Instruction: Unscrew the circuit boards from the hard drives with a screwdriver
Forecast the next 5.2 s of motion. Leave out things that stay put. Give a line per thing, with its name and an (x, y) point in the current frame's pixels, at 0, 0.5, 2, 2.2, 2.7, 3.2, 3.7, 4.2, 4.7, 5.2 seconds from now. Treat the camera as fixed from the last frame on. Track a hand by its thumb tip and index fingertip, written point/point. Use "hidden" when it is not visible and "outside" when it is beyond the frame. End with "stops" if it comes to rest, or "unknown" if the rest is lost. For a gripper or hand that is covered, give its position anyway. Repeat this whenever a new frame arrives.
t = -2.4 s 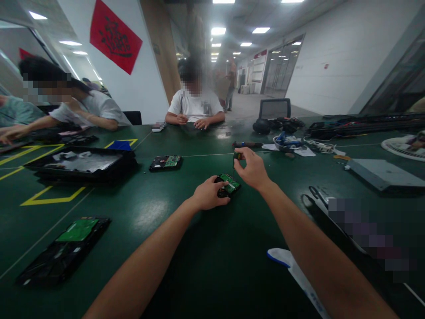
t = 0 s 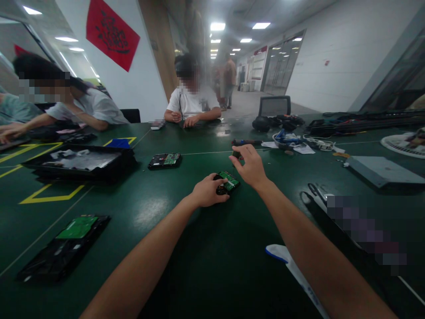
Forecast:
right hand: (234, 156)/(231, 149) (235, 156)/(235, 148) (238, 147)/(233, 154) (236, 148)/(232, 154) (237, 147)/(233, 152) (236, 149)/(235, 152) (239, 148)/(232, 152) (238, 150)/(235, 153) stops

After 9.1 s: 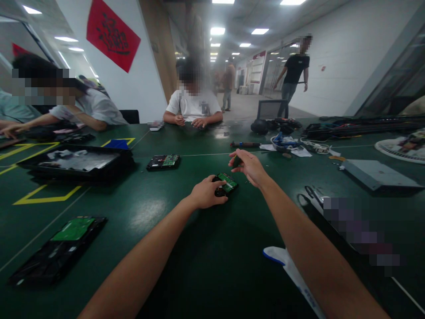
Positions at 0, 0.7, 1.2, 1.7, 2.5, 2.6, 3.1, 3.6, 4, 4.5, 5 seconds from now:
black and yellow screwdriver: (236, 163) (236, 162) (235, 164) (237, 160) (248, 151) (253, 149) (251, 175) stops
right hand: (237, 150)/(232, 155) (237, 150)/(232, 153) (234, 153)/(234, 156) (232, 154)/(234, 155) (239, 151)/(244, 142) (245, 149)/(249, 141) (242, 181)/(249, 182) (244, 179)/(248, 180) (251, 183)/(250, 183) (248, 182)/(246, 180) (248, 178)/(248, 179)

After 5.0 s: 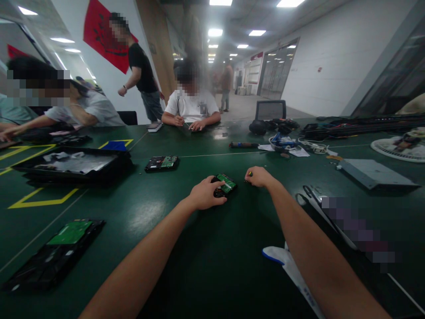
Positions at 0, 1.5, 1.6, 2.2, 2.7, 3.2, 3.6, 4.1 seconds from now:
black and yellow screwdriver: (250, 175) (239, 156) (238, 157) (236, 159) stops
right hand: (247, 179)/(246, 179) (234, 158)/(236, 152) (232, 159)/(234, 153) (231, 161)/(232, 156) (229, 161)/(229, 150) (233, 159)/(231, 149) stops

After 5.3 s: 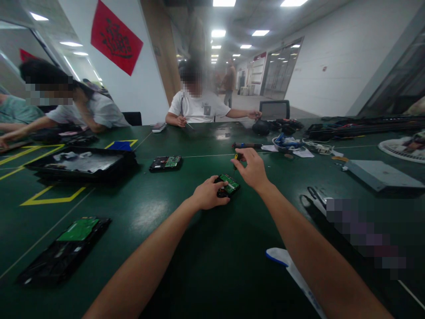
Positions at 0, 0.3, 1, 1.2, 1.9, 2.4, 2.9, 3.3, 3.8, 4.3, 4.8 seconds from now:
right hand: (235, 159)/(235, 150) (235, 159)/(236, 152) (238, 153)/(235, 153) (237, 154)/(235, 152) (236, 153)/(233, 156) (238, 152)/(235, 156) (240, 150)/(234, 155) (235, 154)/(237, 156) stops

